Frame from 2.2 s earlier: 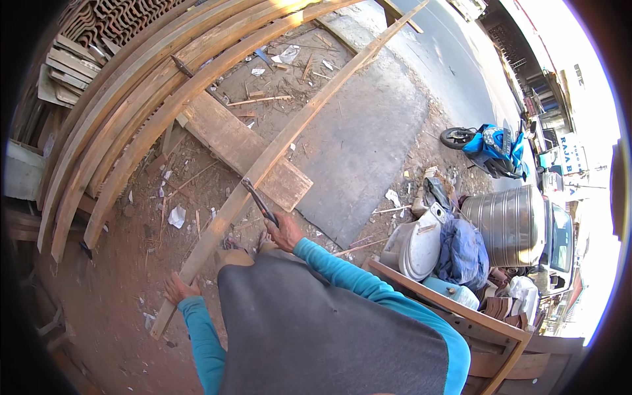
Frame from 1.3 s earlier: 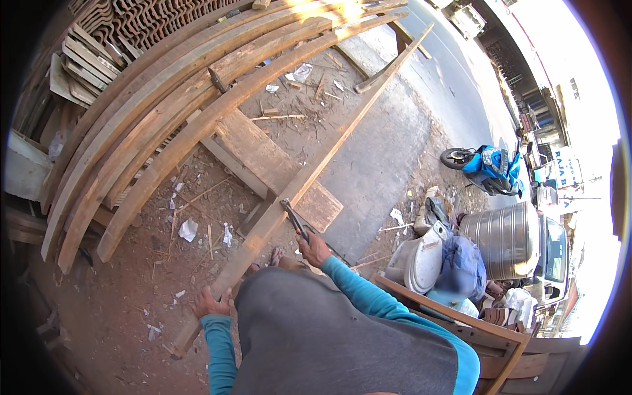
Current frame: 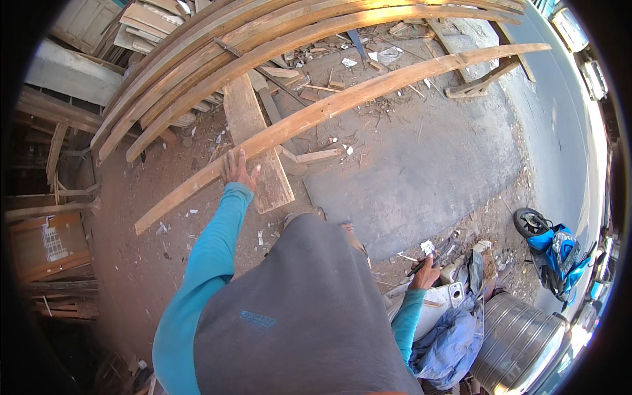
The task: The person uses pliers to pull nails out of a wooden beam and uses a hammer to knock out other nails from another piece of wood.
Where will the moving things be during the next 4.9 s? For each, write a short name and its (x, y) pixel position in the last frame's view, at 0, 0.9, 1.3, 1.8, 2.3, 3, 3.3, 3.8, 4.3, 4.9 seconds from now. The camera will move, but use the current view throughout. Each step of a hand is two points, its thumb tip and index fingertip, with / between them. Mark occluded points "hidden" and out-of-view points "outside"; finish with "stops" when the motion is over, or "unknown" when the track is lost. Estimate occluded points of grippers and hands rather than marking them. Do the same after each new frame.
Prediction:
black metal pliers: (431, 258) (463, 116) (508, 88) (503, 79) (497, 71) (478, 58) (480, 47) (472, 32) (483, 37) (501, 72)
long reddish wooden beam with a knot: (365, 92) (446, 71) (468, 51) (457, 70) (447, 64) (441, 25) stops
long brown rough-sawn wooden beam: (291, 41) (291, 41) (291, 41) (291, 41) (291, 41) (378, 50) (397, 58) (425, 55) (446, 46) (440, 75)
left hand: (257, 169)/(241, 150) (248, 134)/(234, 135) (406, 78)/(394, 74) (429, 96)/(416, 82) (420, 87)/(408, 77) (385, 37)/(374, 16) (373, 45)/(368, 36) (393, 43)/(382, 37) (406, 63)/(392, 53) (441, 85)/(424, 70)
right hand: (432, 254)/(427, 257) (460, 125)/(454, 133) (500, 81)/(494, 82) (499, 74)/(494, 76) (494, 67)/(487, 66) (473, 52)/(464, 55) (475, 44)/(474, 48) (466, 26)/(464, 33) (472, 30)/(472, 38) (494, 64)/(496, 75)

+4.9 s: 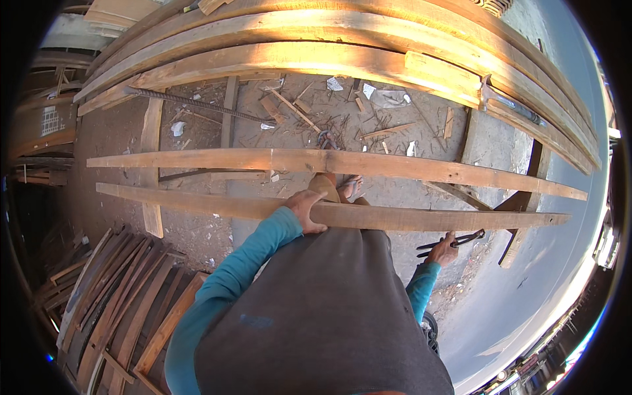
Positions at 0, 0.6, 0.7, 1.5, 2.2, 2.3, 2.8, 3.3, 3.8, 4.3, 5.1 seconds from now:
black metal pliers: (454, 242) (449, 173) (453, 169) (354, 12) (380, 27) stops
claw hammer with a dark handle: (509, 104) (509, 104) (509, 104) (509, 104) (513, 105) (492, 91) (501, 197) (430, 273) (401, 299) (415, 285) (457, 320)
long reddish wooden beam with a knot: (328, 161) (334, 141) (341, 140) (342, 113) stops
long brown rough-sawn wooden beam: (331, 214) (316, 210) (316, 210) (331, 212) (377, 215) (383, 215) (403, 217) (416, 221) (391, 230) (383, 231) (387, 228)
left hand: (321, 225)/(322, 193) (273, 135)/(285, 136) (275, 127)/(286, 130) (339, 201)/(329, 174) (343, 205)/(335, 181) (346, 206)/(341, 182) (362, 225)/(359, 198) (355, 227)/(355, 195) (336, 225)/(340, 206) (336, 227)/(339, 212) (335, 224)/(337, 208)
right hand: (454, 230)/(448, 236) (453, 171)/(444, 169) (453, 159)/(444, 158) (373, 30)/(375, 11) (502, 109)/(501, 95) (498, 101)/(494, 89) (476, 202)/(491, 195) (423, 259)/(426, 257) (397, 289)/(392, 290) (404, 287)/(399, 285) (436, 314)/(429, 305)

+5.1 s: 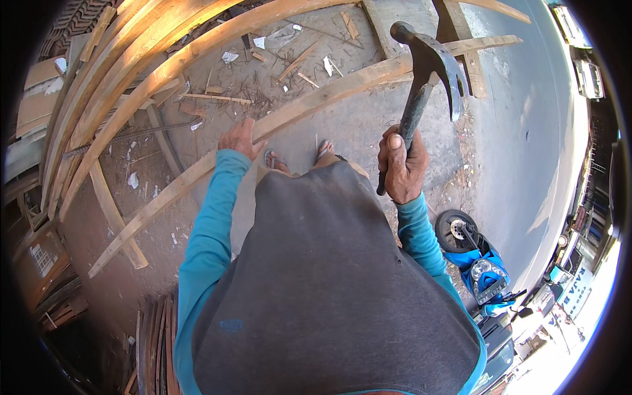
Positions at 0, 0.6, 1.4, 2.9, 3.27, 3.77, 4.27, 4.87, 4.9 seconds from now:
claw hammer with a dark handle: (414, 107) (399, 149) (469, 87) (396, 105) (361, 125) (317, 217) (277, 241) (148, 251) (149, 249)
long brown rough-sawn wooden beam: (301, 107) (302, 87) (336, 91) (273, 118) (227, 129) (220, 124) (215, 135) (181, 173) (181, 174)
left hand: (262, 143)/(251, 125) (263, 115)/(250, 101) (255, 146)/(242, 128) (282, 129)/(262, 111) (255, 136)/(238, 120) (150, 207)/(132, 198) (146, 204)/(142, 187) (154, 213)/(140, 203) (155, 213)/(140, 203)
right hand: (395, 133)/(388, 139) (390, 158)/(388, 172) (464, 91)/(463, 104) (392, 113)/(396, 128) (359, 134)/(365, 148) (313, 228)/(321, 236) (267, 256)/(277, 257) (161, 255)/(162, 251) (161, 254)/(162, 250)

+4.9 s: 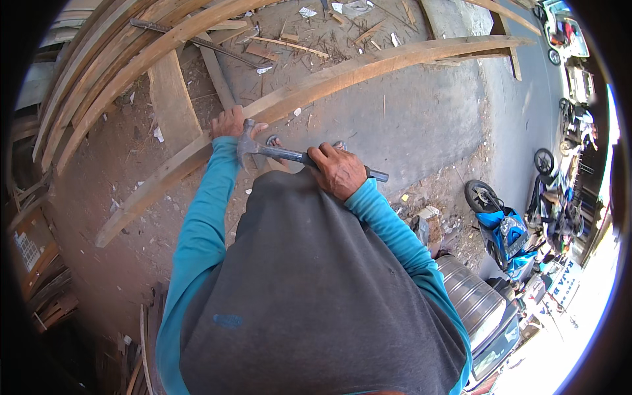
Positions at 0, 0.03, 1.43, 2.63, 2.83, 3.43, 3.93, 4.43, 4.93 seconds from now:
claw hammer with a dark handle: (296, 156) (298, 154) (323, 115) (336, 130) (333, 148) (333, 175) (288, 157) (266, 159) (256, 163)
long brown rough-sawn wooden beam: (336, 77) (334, 78) (339, 79) (329, 83) (303, 90) (308, 72) (287, 95) (268, 112) (271, 108)
left hand: (263, 129)/(238, 115) (264, 129)/(239, 115) (270, 124)/(250, 113) (272, 123)/(251, 110) (259, 127)/(239, 101) (169, 176)/(147, 163) (177, 183)/(153, 169) (182, 185)/(159, 173) (183, 185)/(158, 172)
right hand: (311, 167)/(317, 158) (311, 166)/(317, 157) (326, 140)/(338, 135) (335, 154)/(347, 154) (333, 169)/(343, 174) (331, 196)/(338, 200) (283, 164)/(285, 173) (267, 160)/(264, 175) (254, 163)/(256, 179)

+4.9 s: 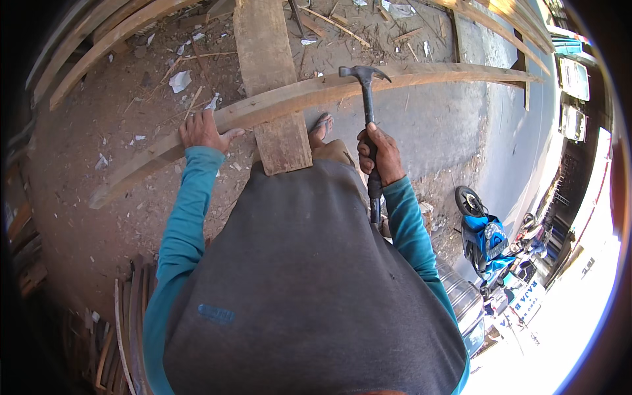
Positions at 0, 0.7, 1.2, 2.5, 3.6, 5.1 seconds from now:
claw hammer with a dark handle: (370, 123) (376, 117) (399, 114) (358, 128) (340, 97) (274, 127)
long brown rough-sawn wooden beam: (375, 78) (377, 81) (373, 80) (355, 63) (339, 53) (334, 64)
left hand: (239, 133)/(209, 110) (240, 132)/(210, 115) (240, 137)/(211, 116) (196, 127)/(196, 93) (191, 123)/(200, 99) (183, 137)/(181, 123)
right hand: (373, 123)/(362, 139) (370, 139)/(381, 140) (386, 138)/(393, 145) (353, 142)/(353, 151) (319, 104)/(322, 115) (280, 148)/(291, 139)

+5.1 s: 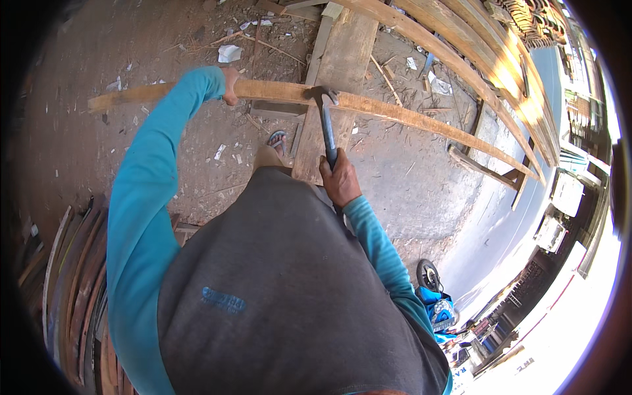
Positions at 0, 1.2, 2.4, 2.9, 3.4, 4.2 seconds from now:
claw hammer with a dark handle: (329, 138) (386, 207) (375, 213) (380, 196) (390, 190) (412, 187)
long brown rough-sawn wooden beam: (390, 112) (437, 134) (416, 132) (399, 122) (407, 139) (403, 141)
left hand: (229, 103)/(232, 89) (209, 106)/(207, 89) (289, 102)/(297, 63) (234, 100)/(231, 76) (259, 125)/(259, 97) (257, 124)/(258, 106)
right hand: (326, 158)/(337, 155) (376, 216)/(374, 218) (362, 225)/(357, 228) (369, 213)/(367, 216) (377, 206)/(374, 208) (392, 196)/(397, 197)

